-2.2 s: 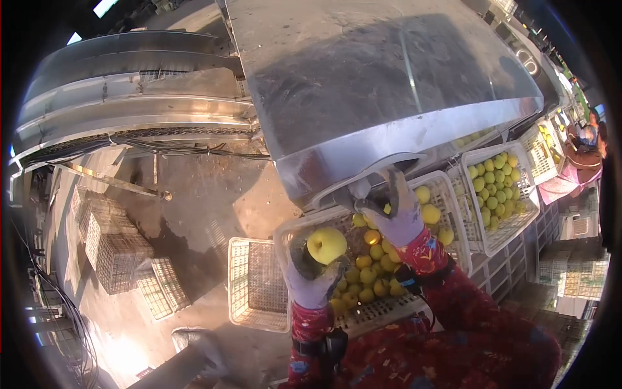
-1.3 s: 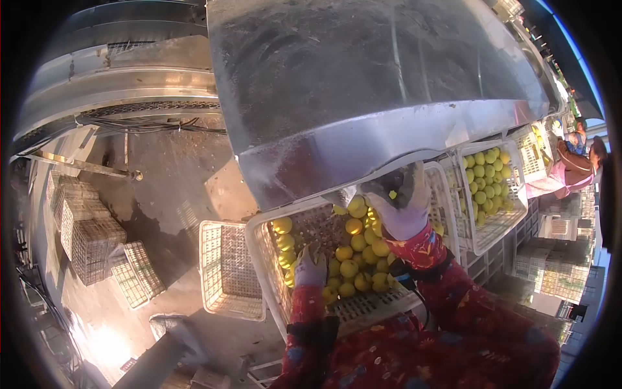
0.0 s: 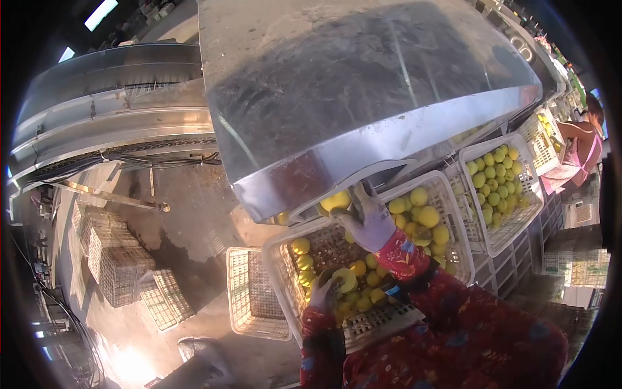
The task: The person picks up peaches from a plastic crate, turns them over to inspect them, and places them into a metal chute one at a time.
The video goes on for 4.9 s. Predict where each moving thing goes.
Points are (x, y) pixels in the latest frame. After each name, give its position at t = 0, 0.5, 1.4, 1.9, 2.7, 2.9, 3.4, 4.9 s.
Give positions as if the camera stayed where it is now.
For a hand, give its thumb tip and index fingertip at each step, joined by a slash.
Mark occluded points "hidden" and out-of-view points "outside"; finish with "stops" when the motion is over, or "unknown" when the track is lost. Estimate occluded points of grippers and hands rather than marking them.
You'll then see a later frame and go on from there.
yellow-green peach: (343, 281) (321, 275) hidden hidden hidden hidden hidden hidden
green peach: (351, 236) (351, 236) (351, 236) (350, 239) (365, 266) (356, 225) hidden hidden
golden peach: (358, 267) (358, 267) (358, 267) (351, 271) (329, 281) (314, 275) (315, 256) hidden
left hand: (339, 278)/(340, 268) (304, 293)/(301, 258) (343, 274)/(333, 265) (369, 272)/(357, 253) (341, 297)/(316, 264) (321, 289)/(295, 259) (331, 270)/(300, 232) (338, 294)/(322, 271)
right hand: (335, 218)/(343, 184) (327, 198)/(341, 169) (358, 227)/(366, 195) (352, 249)/(350, 226) (370, 294)/(372, 253) (345, 243)/(367, 203) (327, 274)/(334, 239) (366, 298)/(364, 261)

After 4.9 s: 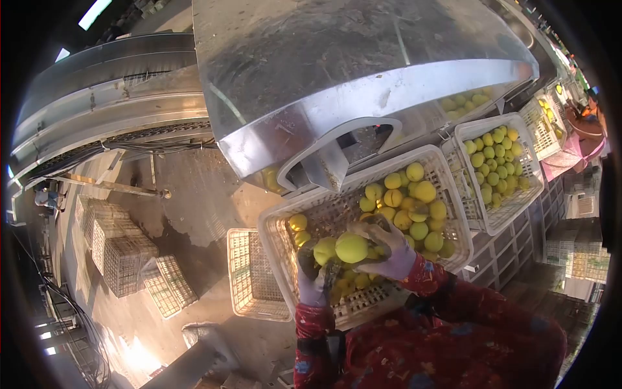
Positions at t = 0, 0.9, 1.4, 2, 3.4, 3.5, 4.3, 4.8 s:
yellow-green peach: (326, 251) (321, 209) hidden hidden hidden hidden hidden hidden
yellow-green peach: hidden hidden hidden hidden (335, 223) (341, 190) hidden hidden
yellow peach: hidden hidden hidden hidden (325, 265) (318, 254) (323, 195) hidden
left hand: (330, 263)/(315, 241) (320, 232)/(302, 204) (346, 283)/(332, 270) (351, 279)/(335, 269) (298, 230)/(309, 217) (284, 220)/(308, 210) (314, 217)/(315, 205) (344, 261)/(328, 249)
right hand: (358, 267)/(354, 227) (328, 227)/(336, 189) (320, 240)/(321, 217) (320, 248)/(319, 213) (339, 247)/(352, 198) (334, 214)/(357, 176) (318, 217)/(336, 168) (344, 197)/(349, 172)

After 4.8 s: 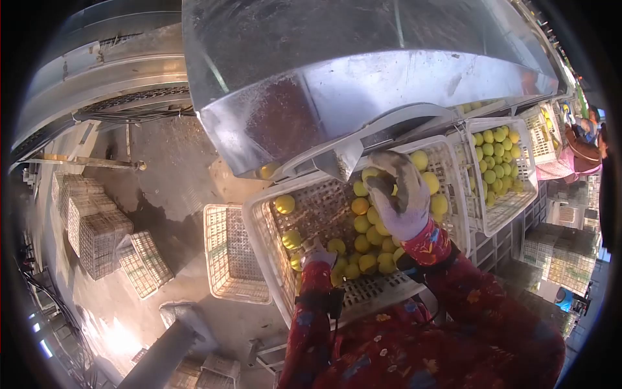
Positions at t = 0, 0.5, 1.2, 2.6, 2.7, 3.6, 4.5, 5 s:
yellow-green peach: hidden hidden (334, 248) (315, 232) (320, 228) hidden hidden hidden
yellow peach: (285, 204) (285, 204) (285, 204) hidden hidden (285, 204) (311, 222) (331, 207)
left hand: (336, 250)/(317, 236) (341, 259)/(327, 236) (329, 259)/(319, 229) (286, 240)/(301, 200) (305, 242)/(305, 201) (300, 205)/(275, 202) (303, 239)/(303, 208) (322, 211)/(321, 189)
right hand: (360, 191)/(369, 161) (352, 234)/(351, 230) (366, 259)/(386, 206) (354, 174)/(372, 127) (354, 228)/(363, 171) (345, 218)/(344, 194) (332, 172)/(366, 132) (337, 244)/(365, 194)

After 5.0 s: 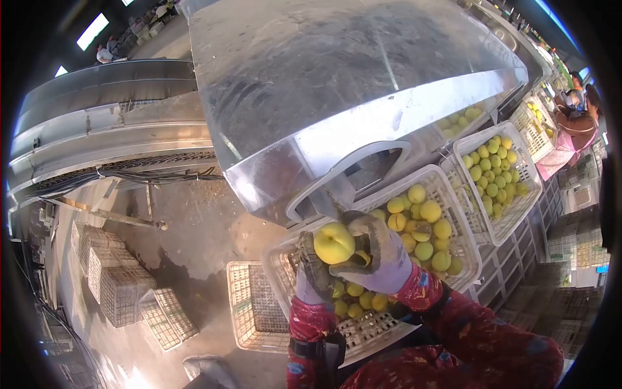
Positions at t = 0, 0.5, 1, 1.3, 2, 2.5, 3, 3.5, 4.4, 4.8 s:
yellow-green peach: hidden hidden hidden hidden (331, 265) (331, 184) hidden hidden hidden hidden
green peach: hidden hidden hidden hidden (321, 287) (321, 266) (340, 218) hidden hidden hidden
golden peach: hidden hidden hidden hidden hidden hidden hidden hidden (336, 257) (324, 252)
left hand: (326, 247)/(326, 231) (301, 259)/(319, 258) (360, 298)/(345, 277) (360, 292)/(346, 276) (340, 284)/(310, 249) (300, 260)/(301, 238) (332, 256)/(315, 233) (378, 277)/(361, 262) (337, 271)/(322, 247) (330, 269)/(302, 243)
right hand: (337, 269)/(353, 224) (319, 188)/(337, 156) (359, 261)/(347, 251) (369, 275)/(363, 238) (351, 223)/(358, 179) (326, 201)/(349, 165) (342, 242)/(356, 200) (413, 213)/(417, 193) (372, 263)/(379, 222) (343, 204)/(354, 165)

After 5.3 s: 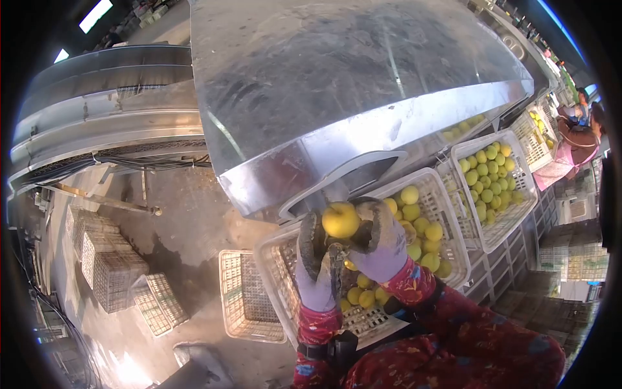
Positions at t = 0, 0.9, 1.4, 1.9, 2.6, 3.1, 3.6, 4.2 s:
yellow peach: hidden (379, 243) (366, 255) hidden hidden hidden hidden hidden
yellow peach: hidden hidden (333, 270) (315, 249) hidden hidden hidden hidden
yellow peach: hidden hidden hidden hidden hidden (349, 245) (361, 241) hidden
yellow-green peach: hidden hidden hidden hidden hidden (328, 266) (320, 264) (316, 241)
left hand: (331, 253)/(306, 224) (355, 270)/(347, 261) (326, 283)/(317, 258) (310, 264)/(298, 241) (347, 267)/(330, 256) (328, 271)/(320, 261) (328, 279)/(305, 248) (330, 259)/(295, 229)
right hand: (338, 242)/(358, 206) (383, 252)/(376, 228) (371, 274)/(379, 234) (339, 231)/(346, 185) (355, 238)/(356, 216) (355, 262)/(347, 228) (361, 263)/(376, 220) (325, 269)/(327, 224)

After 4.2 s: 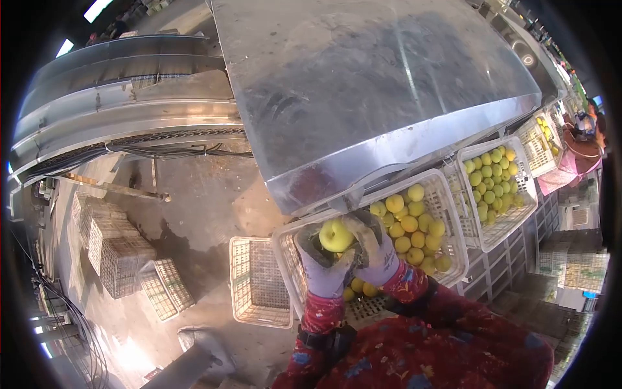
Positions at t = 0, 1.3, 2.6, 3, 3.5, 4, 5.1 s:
left hand: (347, 250)/(318, 223) (352, 254)/(345, 243) (332, 246)/(338, 221) (339, 243)/(326, 219) (323, 242)/(320, 228) (353, 221)/(330, 220) (319, 259)/(321, 226)
right hand: (343, 258)/(347, 221) (372, 242)/(368, 225) (347, 250)/(359, 215) (354, 249)/(360, 213) (337, 196)/(354, 167) (357, 243)/(361, 228) (355, 216)/(371, 176)

